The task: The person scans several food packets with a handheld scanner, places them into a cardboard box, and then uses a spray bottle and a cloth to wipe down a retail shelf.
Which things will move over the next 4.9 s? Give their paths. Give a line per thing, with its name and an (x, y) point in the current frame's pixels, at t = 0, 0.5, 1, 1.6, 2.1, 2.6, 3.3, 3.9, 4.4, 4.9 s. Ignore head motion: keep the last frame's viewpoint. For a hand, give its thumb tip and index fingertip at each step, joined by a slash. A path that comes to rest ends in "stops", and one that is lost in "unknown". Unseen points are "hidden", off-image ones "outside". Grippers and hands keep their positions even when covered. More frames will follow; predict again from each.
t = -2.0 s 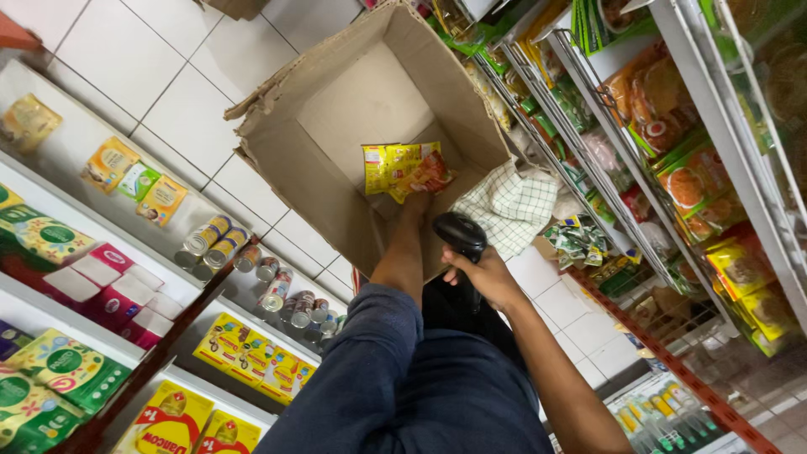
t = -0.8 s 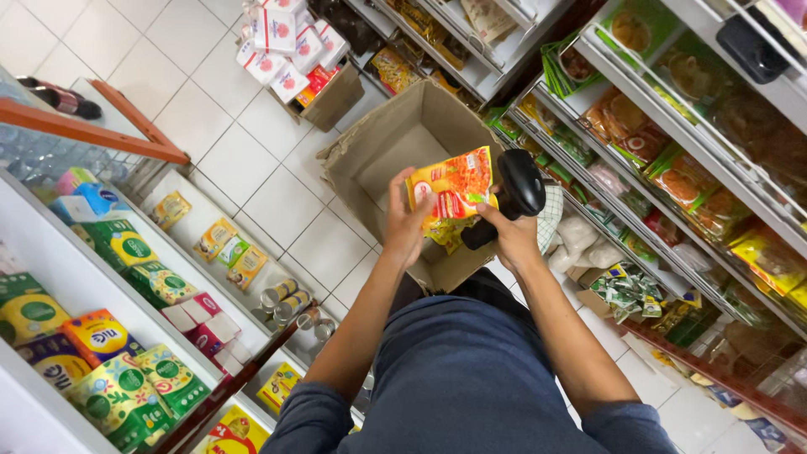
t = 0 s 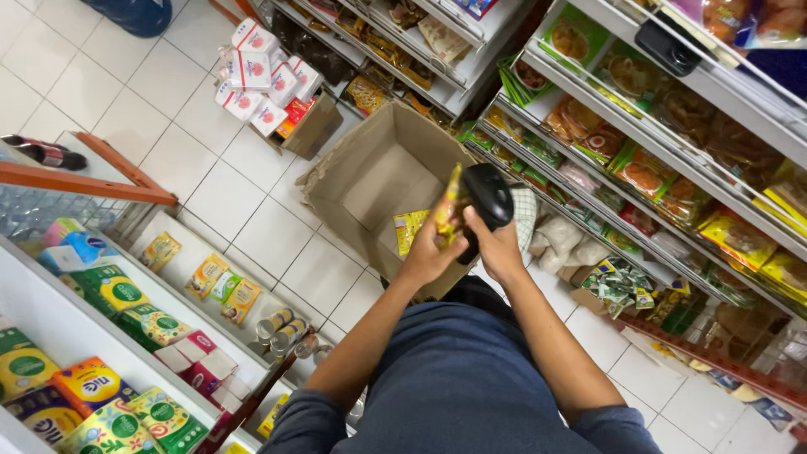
black handheld barcode scanner: (487, 199) (509, 213) (495, 223) (577, 197) (604, 194) (704, 152) outside outside outside outside
orange-red Sasa seasoning packet: (450, 206) (441, 201) (452, 207) (514, 211) (532, 190) (654, 62) outside outside outside outside
left hand: (467, 239)/(454, 196) (426, 193)/(439, 191) (447, 200)/(453, 192) (487, 215)/(493, 192) (512, 190)/(511, 180) (610, 47)/(609, 32) outside outside outside outside
right hand: (466, 211)/(468, 195) (486, 231)/(490, 224) (476, 243)/(484, 228) (534, 214)/(544, 204) (550, 198)/(569, 185) (629, 143)/(668, 121) (798, 70)/outside outside outside outside

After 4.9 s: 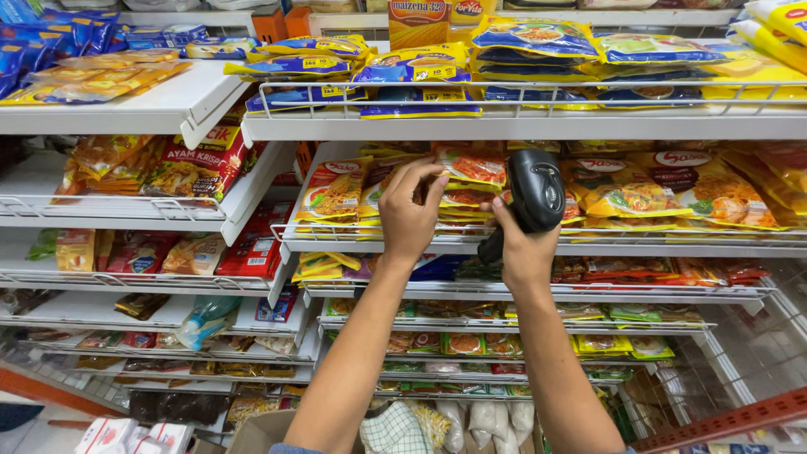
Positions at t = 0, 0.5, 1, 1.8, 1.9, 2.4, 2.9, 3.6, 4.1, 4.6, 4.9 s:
black handheld barcode scanner: (533, 193) (528, 192) (446, 318) outside outside outside outside outside (389, 453) (404, 439) (420, 428)
white checkered cloth: (395, 430) (395, 430) (395, 430) (395, 430) (395, 430) (395, 430) (395, 430) (395, 430) (395, 430) (383, 445) (390, 446)
left hand: (445, 178)/(437, 170) (445, 183)/(435, 172) (389, 324)/(391, 319) outside outside outside outside outside outside outside outside
right hand: (494, 202)/(513, 183) (492, 205)/(509, 189) (416, 330)/(413, 313) outside outside outside outside outside outside outside/(405, 444) (405, 452)/(413, 441)

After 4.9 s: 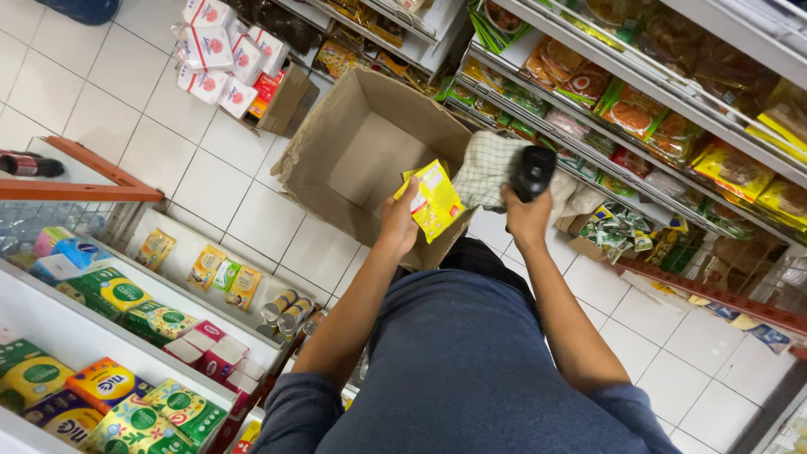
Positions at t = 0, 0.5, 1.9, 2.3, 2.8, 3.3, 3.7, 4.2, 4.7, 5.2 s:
black handheld barcode scanner: (532, 174) (475, 188) (520, 188) (540, 178) (525, 179) (498, 203) (500, 203) (561, 178) (582, 166) (652, 119)
white checkered cloth: (487, 170) (435, 174) (480, 181) (508, 147) (513, 158) (578, 153) stops
yellow Sasa seasoning packet: (431, 201) (411, 188) (457, 222) (463, 195) (444, 194) (453, 184) (455, 184) (503, 207) (504, 183) (540, 103)
left hand: (412, 181)/(423, 182) (424, 181)/(436, 173) (447, 191)/(454, 189) (453, 172)/(461, 167) (432, 174)/(437, 169) (447, 168)/(453, 167) (450, 169)/(456, 167) (494, 266)/(503, 215) (499, 167)/(497, 164) (540, 120)/(544, 91)
right hand: (504, 186)/(516, 181) (455, 209)/(468, 184) (496, 207)/(505, 185) (514, 190)/(525, 184) (504, 187)/(519, 178) (476, 220)/(487, 203) (480, 218)/(489, 203) (520, 198)/(532, 185) (530, 179)/(548, 160) (591, 130)/(625, 98)

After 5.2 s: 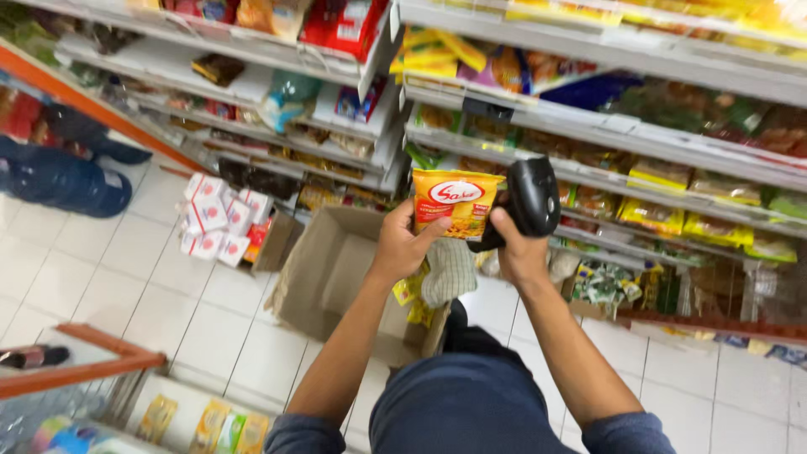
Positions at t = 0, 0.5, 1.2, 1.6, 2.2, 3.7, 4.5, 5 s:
black handheld barcode scanner: (531, 198) (589, 114) outside outside (548, 54) (412, 303) (413, 302) (455, 315)
yellow Sasa seasoning packet: (454, 204) (505, 57) outside outside outside hidden hidden hidden
yellow Sasa seasoning packet: (407, 289) (407, 289) (407, 289) (407, 289) (407, 289) (410, 278) (390, 273) (410, 318)
left hand: (449, 219)/(447, 198) (467, 89)/(442, 36) outside outside (422, 25)/(418, 4) (409, 283)/(405, 281) (392, 277)/(393, 275) (400, 356)/(403, 350)
right hand: (492, 216)/(509, 189) (522, 115)/(545, 100) (534, 9)/outside outside (492, 69)/(514, 32) (400, 309)/(400, 308) (400, 309)/(399, 310) (422, 332)/(434, 319)

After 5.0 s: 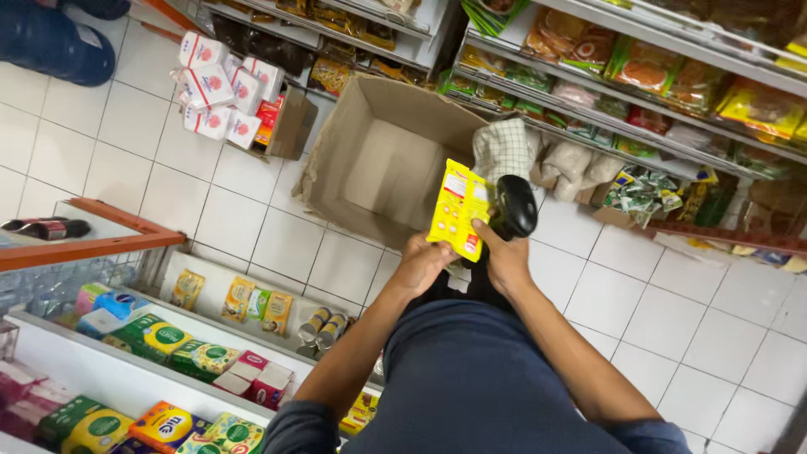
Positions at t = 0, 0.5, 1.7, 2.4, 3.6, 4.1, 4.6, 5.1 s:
black handheld barcode scanner: (513, 208) (554, 207) (516, 197) (536, 164) (533, 173) (531, 170) (570, 146) (554, 161)
white checkered cloth: (503, 149) (503, 149) (503, 149) (505, 160) (492, 211) (492, 194) (511, 146) (518, 155)
yellow Sasa seasoning packet: (459, 209) (485, 225) (468, 204) (452, 194) (475, 182) (469, 178) (449, 166) (477, 168)
left hand: (447, 249)/(450, 243) (476, 212)/(475, 202) (457, 183)/(457, 174) (428, 189)/(438, 179) (463, 154)/(462, 136) (462, 181)/(470, 164) (431, 172)/(444, 159) (467, 171)/(464, 160)
right hand: (474, 225)/(488, 212) (514, 224)/(524, 209) (498, 219)/(500, 214) (519, 182)/(525, 179) (517, 208)/(516, 172) (509, 193)/(520, 175) (546, 166)/(559, 153) (538, 176)/(552, 163)

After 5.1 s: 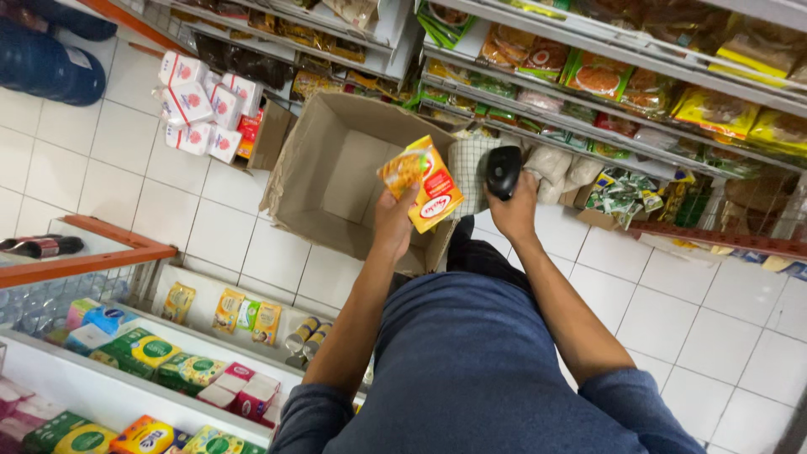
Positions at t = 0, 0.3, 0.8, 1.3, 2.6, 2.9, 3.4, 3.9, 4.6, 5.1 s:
black handheld barcode scanner: (502, 173) (515, 179) (618, 90) outside outside outside (527, 3) (443, 171) (450, 195) (474, 187)
yellow Sasa seasoning packet: (421, 183) (426, 165) (497, 82) outside hidden outside hidden hidden hidden hidden
small yellow seasoning packet: (426, 215) (426, 215) (426, 215) (426, 215) (426, 215) (426, 215) (426, 215) (426, 215) (428, 207) (413, 194)
left hand: (414, 185)/(414, 175) (412, 169)/(417, 157) (463, 125)/(462, 96) outside outside outside (421, 8)/(428, 1) (389, 194)/(391, 191) (428, 219)/(430, 218) (417, 208)/(421, 201)
right hand: (488, 188)/(500, 175) (485, 187)/(494, 177) (553, 100)/(579, 78) outside outside outside (465, 29)/outside (423, 180)/(425, 177) (437, 208)/(439, 207) (457, 195)/(472, 178)

